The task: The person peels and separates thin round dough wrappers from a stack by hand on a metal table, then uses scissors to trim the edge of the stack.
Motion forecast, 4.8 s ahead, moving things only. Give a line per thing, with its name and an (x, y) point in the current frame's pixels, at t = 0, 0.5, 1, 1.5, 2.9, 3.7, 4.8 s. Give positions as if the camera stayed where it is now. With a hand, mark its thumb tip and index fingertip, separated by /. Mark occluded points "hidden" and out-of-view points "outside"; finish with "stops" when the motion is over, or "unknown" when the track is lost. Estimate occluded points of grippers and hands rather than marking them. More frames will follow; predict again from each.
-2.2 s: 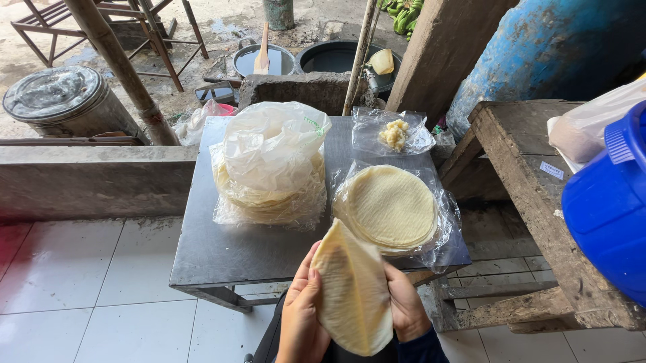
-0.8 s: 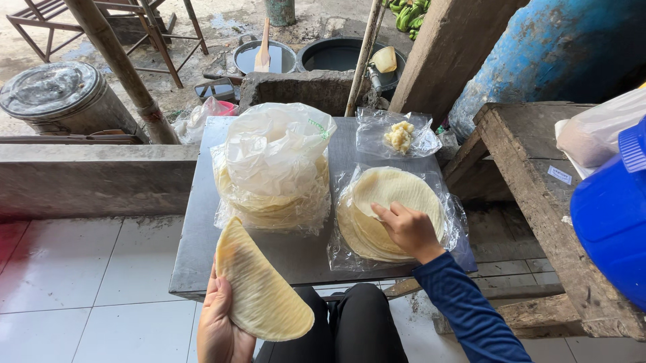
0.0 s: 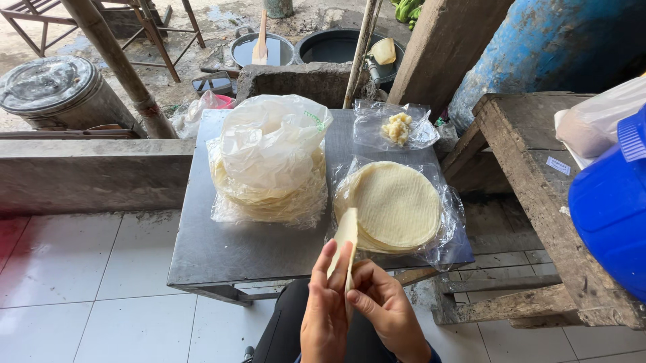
thin round dough wrapper: hidden (353, 278) (373, 284) (451, 183) (390, 204) stops
thin round dough wrapper: (344, 247) (335, 278) (339, 289) (272, 280) (326, 252) (312, 305) (331, 293)
left hand: (309, 281)/(331, 244) (325, 273)/(317, 240) (303, 272)/(303, 240) (218, 280)/(214, 245) (296, 287)/(316, 250) (295, 286)/(303, 246) (361, 309)/(320, 253)
right hand: (348, 291)/(348, 285) (374, 275)/(366, 271) (404, 266)/(364, 246) (480, 151)/(471, 148) (342, 284)/(343, 278) (353, 307)/(345, 295) (361, 305)/(353, 307)

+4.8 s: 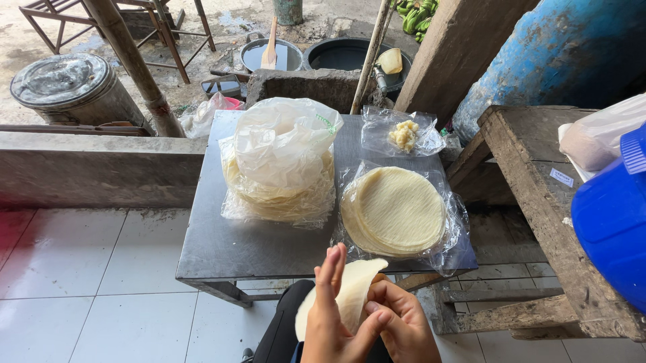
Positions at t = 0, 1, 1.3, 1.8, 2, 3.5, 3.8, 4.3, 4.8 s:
thin round dough wrapper: hidden hidden hidden (387, 290) (409, 295) (404, 206) stops
thin round dough wrapper: (345, 292) (341, 286) (362, 285) (317, 279) (304, 302) (329, 293) (353, 289) (363, 285) (368, 302)
left hand: (376, 308)/(335, 252) (333, 280)/(320, 245) (363, 289)/(348, 258) (269, 271)/(258, 237) (241, 283)/(230, 244) (320, 267)/(306, 240) (346, 274)/(326, 242) (367, 282)/(342, 243) (362, 282)/(346, 247)
right hand: (374, 305)/(366, 307) (388, 273)/(374, 274) (374, 284)/(360, 274) (424, 275)/(415, 273) (447, 269)/(434, 267) (379, 254)/(372, 240) (362, 296)/(361, 280) (354, 301)/(368, 285) (379, 284)/(371, 286)

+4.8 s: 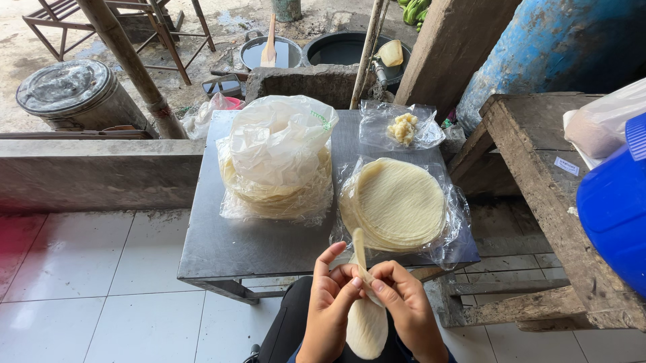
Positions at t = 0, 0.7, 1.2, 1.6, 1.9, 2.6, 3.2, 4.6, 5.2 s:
thin round dough wrapper: hidden hidden hidden hidden (395, 360) (416, 317) (502, 150) (405, 226) hidden
thin round dough wrapper: (365, 300) (352, 309) (369, 334) outside outside outside (227, 335) (439, 224) (480, 233)
left hand: (359, 281)/(343, 245) (352, 319)/(343, 287) (336, 324)/(354, 301) (362, 353)/(376, 320) (334, 351)/(350, 320) (297, 334)/(292, 312) (229, 325)/(216, 305) (393, 180)/(387, 150) (426, 202)/(423, 164)
right hand: (376, 283)/(369, 284) (354, 325)/(349, 318) (393, 319)/(384, 315) (405, 320)/(393, 312) (400, 331)/(386, 315) (466, 301)/(452, 301) (484, 157)/(486, 154) (470, 191)/(465, 180) (524, 268)/(528, 257)

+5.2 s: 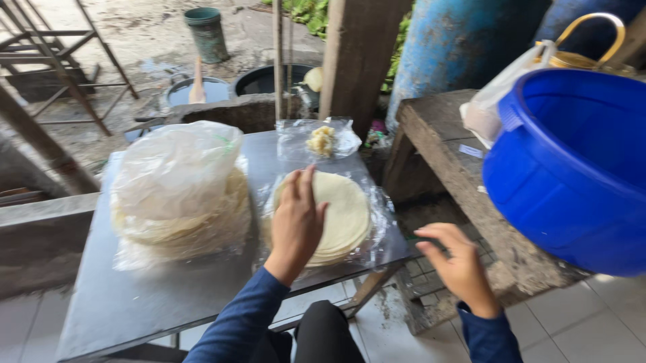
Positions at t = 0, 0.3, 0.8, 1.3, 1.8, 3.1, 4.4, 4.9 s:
blue plastic basin: (573, 169) (573, 169) (582, 139) (586, 80) (645, 73) (535, 154) stops
orange-handled scissors: hidden hidden hidden (620, 175) hidden (372, 324) (173, 250) (173, 250)
thin round dough wrapper: (329, 212) (329, 212) (329, 212) (329, 212) (329, 212) (329, 212) (298, 192) (300, 191)
left hand: (326, 207)/(311, 170) (480, 216)/(526, 181) (532, 181)/(572, 143) (524, 138)/(540, 95) (555, 142)/(612, 110) (253, 254)/(223, 232) (314, 242)/(317, 229) (321, 246)/(329, 231)
right hand: (423, 247)/(424, 236) (571, 250)/(572, 247) (588, 220)/(602, 219) (606, 196)/(612, 179) (585, 203)/(604, 196) (367, 328)/(369, 307) (344, 240)/(340, 234) (353, 236)/(346, 232)

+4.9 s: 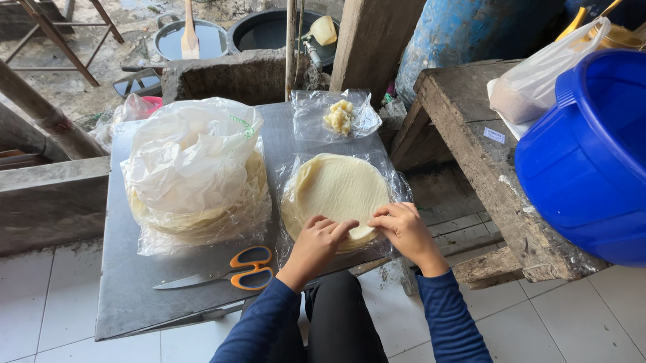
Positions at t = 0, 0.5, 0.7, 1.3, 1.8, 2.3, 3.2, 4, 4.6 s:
thin round dough wrapper: (341, 195) (339, 191) (340, 190) (340, 190) (355, 153) (345, 186) (341, 194) (340, 196) (338, 188)
left hand: (346, 235)/(355, 222) (342, 225)/(347, 211) (343, 223)/(348, 209) (339, 215)/(342, 198) (326, 143)/(328, 131) (311, 200)/(321, 193) (306, 229)/(317, 215) (304, 220)/(315, 207) (335, 218)/(339, 210)
right hand: (378, 227)/(371, 222) (372, 230)/(368, 223) (367, 234)/(364, 223) (358, 222)/(360, 210) (386, 131)/(382, 129) (369, 208)/(364, 203) (374, 228)/(365, 217) (357, 240)/(356, 233) (364, 222)/(357, 222)

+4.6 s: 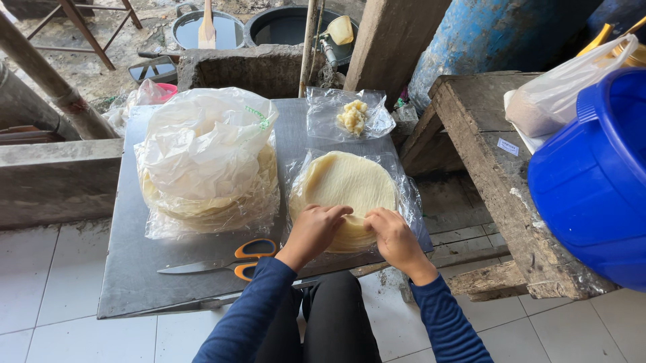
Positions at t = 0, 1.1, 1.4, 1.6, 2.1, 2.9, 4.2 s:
thin round dough wrapper: (349, 190) (348, 189) (357, 182) (357, 182) (352, 183) (358, 176) (352, 193)
left hand: (344, 219)/(348, 212) (351, 212)/(354, 204) (363, 182)/(370, 176) (364, 208)/(368, 197) (357, 201)/(366, 193) (369, 186)/(380, 168) (340, 230)/(346, 225)
right hand: (373, 226)/(366, 225) (359, 226)/(361, 221) (373, 207)/(375, 204) (375, 205)/(377, 203) (375, 204)/(379, 202) (376, 194)/(380, 184) (385, 228)/(372, 222)

